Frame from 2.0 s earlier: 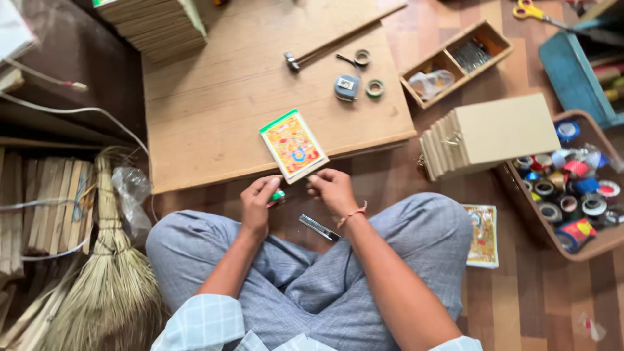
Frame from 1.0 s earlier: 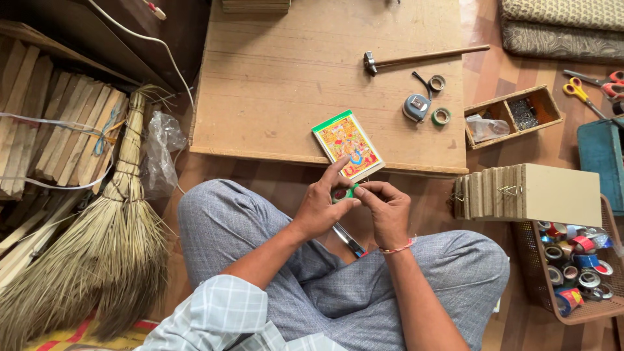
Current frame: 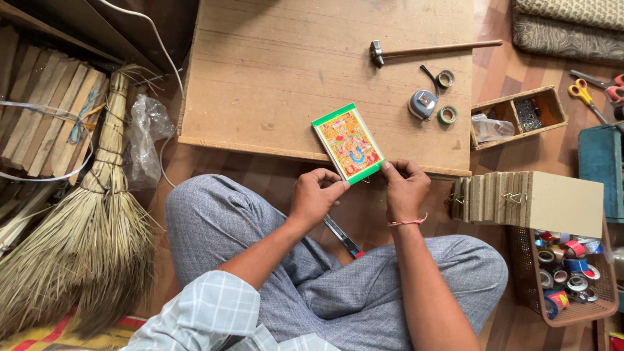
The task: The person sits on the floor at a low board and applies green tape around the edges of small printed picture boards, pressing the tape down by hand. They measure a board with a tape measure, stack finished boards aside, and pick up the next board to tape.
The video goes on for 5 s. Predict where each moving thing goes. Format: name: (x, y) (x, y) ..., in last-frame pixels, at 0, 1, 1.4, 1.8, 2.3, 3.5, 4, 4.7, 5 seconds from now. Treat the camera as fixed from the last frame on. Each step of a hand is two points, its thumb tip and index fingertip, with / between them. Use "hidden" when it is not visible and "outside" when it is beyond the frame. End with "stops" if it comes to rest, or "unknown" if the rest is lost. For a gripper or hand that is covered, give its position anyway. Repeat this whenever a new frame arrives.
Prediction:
utility knife with red end: (342, 237) (342, 237) (342, 237) (342, 237) (342, 237) (377, 217) (348, 194) (344, 183) (345, 184)
left hand: (346, 182)/(341, 183) (342, 182)/(339, 182) (339, 182)/(337, 183) (340, 180)/(339, 185) (341, 177)/(340, 180) (343, 167)/(343, 141) (338, 169)/(343, 142) stops
right hand: (386, 163)/(387, 162) (383, 162)/(389, 155) (381, 163)/(386, 157) (365, 167)/(384, 159) (384, 157)/(386, 158) (380, 209)/(378, 202) (357, 208)/(357, 179) (357, 208)/(353, 176) (359, 215)/(355, 183)

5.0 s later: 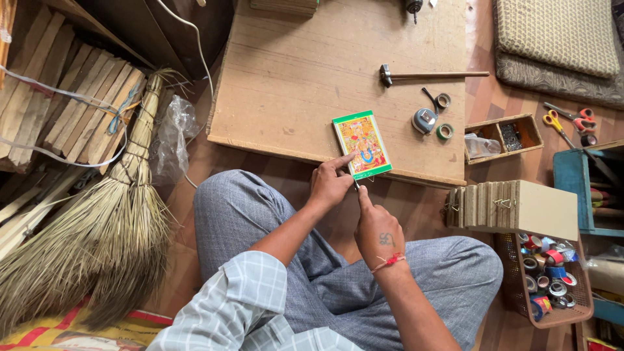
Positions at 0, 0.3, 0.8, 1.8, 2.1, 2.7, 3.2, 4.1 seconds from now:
picture board with green taped edges: (362, 144) (362, 144) (362, 144) (354, 139) (307, 69) (298, 56) stops
green tape roll: hidden hidden hidden hidden hidden (324, 164) (326, 164) (327, 196)
utility knife with red end: (359, 189) (340, 222) (352, 237) stops
small beige backing board with hanger: (548, 210) (548, 210) (548, 210) (548, 210) (548, 210) (548, 210) (533, 197) (352, 151)
left hand: (347, 177)/(352, 153) (345, 177)/(350, 154) (337, 180)/(354, 152) (315, 141)/(315, 135) (299, 140)/(299, 133) (324, 150)/(327, 150) (327, 148)/(329, 147) (335, 178)/(327, 181)
right hand: (368, 220)/(364, 190) (347, 236)/(343, 222) (375, 177)/(372, 161) (350, 169)/(369, 155) (315, 104)/(348, 62) (500, 207)/(549, 177) (517, 220)/(534, 161) (516, 273)/(525, 270)

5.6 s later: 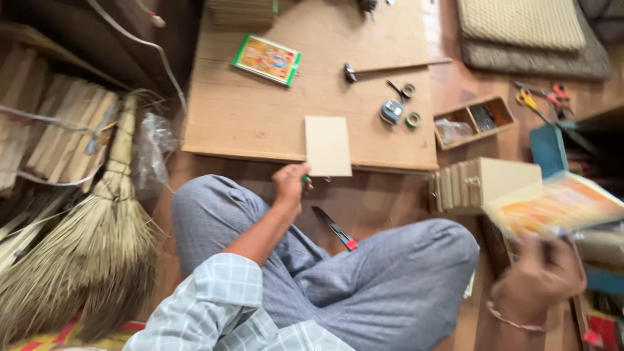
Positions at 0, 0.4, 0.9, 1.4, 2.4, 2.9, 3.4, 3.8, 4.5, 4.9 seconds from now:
colourful printed picture sheet: (556, 207) (356, 172) (338, 151) (330, 153) stops
left hand: (308, 162)/(308, 168) (335, 179)/(327, 165) (328, 157)/(325, 164) (314, 164)/(314, 147) stops
right hand: (522, 231)/(523, 228) (370, 172)/(355, 164) (356, 153)/(354, 149) (346, 156)/(350, 152) stops

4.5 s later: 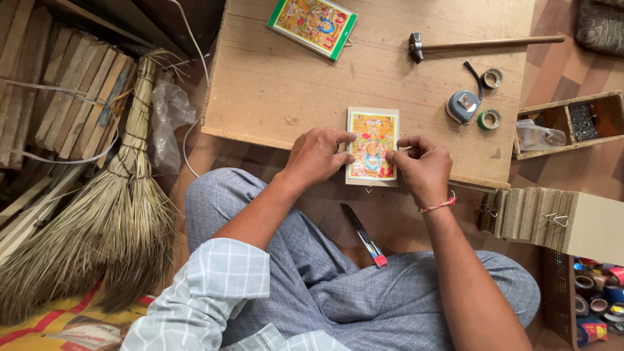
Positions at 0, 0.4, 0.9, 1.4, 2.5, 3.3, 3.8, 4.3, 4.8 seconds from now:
green tape roll: hidden hidden hidden hidden hidden hidden (340, 181) (371, 192) (377, 199)
grey-blue tape measure: (462, 106) (462, 106) (462, 106) (462, 106) (454, 100) (378, 143) stops
left hand: (352, 159)/(353, 138) (352, 160)/(352, 139) (354, 160)/(354, 139) (352, 160)/(354, 139) (360, 162)/(360, 136) (355, 169)/(348, 162) (358, 182)/(358, 160) (370, 206)/(380, 156) (375, 212)/(391, 179)
right hand: (390, 154)/(399, 145) (390, 154)/(399, 145) (392, 154)/(400, 145) (390, 154)/(399, 146) (442, 111)/(462, 86) (405, 181)/(411, 160) (418, 173)/(426, 158) (382, 197)/(379, 185) (391, 193)/(384, 185)

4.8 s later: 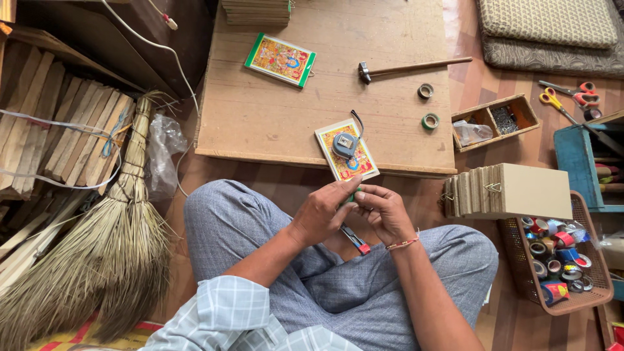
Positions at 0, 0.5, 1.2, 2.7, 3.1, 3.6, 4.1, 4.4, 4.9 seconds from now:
utility knife with red end: (353, 237) (353, 237) (353, 237) (353, 237) (353, 237) (353, 237) (353, 237) (353, 237) (340, 216)
left hand: (351, 206)/(359, 174) (353, 209)/(359, 172) (344, 189)/(331, 196) (343, 191)/(334, 189) (341, 190)/(334, 189) (343, 190)/(339, 195) (342, 187)/(340, 192) (341, 186)/(342, 191) (343, 176)/(333, 171)
right hand: (363, 193)/(357, 188) (365, 195)/(361, 193) (380, 174)/(383, 174) (378, 177)/(381, 176) (379, 177)/(389, 174) (370, 176)/(378, 174) (350, 182)/(377, 173) (344, 181)/(376, 168) (343, 222)/(344, 217)

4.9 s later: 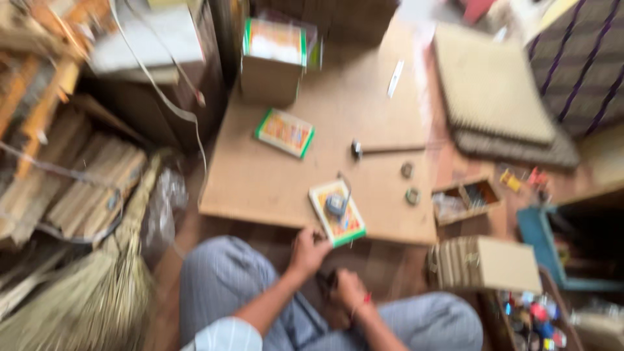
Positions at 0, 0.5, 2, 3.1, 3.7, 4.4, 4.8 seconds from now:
green tape roll: hidden hidden hidden hidden hidden (321, 276) (308, 241)
utility knife with red end: (328, 281) (361, 273) (342, 254) (336, 297) stops
grey-blue tape measure: (336, 205) (336, 205) (336, 205) (336, 205) (375, 193) (383, 189) (383, 189)
left hand: (333, 241)/(323, 235) (332, 235)/(333, 220) (331, 239)/(334, 224) (330, 237)/(336, 220) (318, 213)/(307, 197) (324, 257)/(323, 260) (312, 217)/(310, 232)
right hand: (330, 288)/(330, 282) (361, 274)/(359, 270) (348, 275)/(348, 257) (334, 240)/(355, 222) (376, 201)/(382, 185) (361, 205)/(361, 197) (340, 234)/(334, 244)

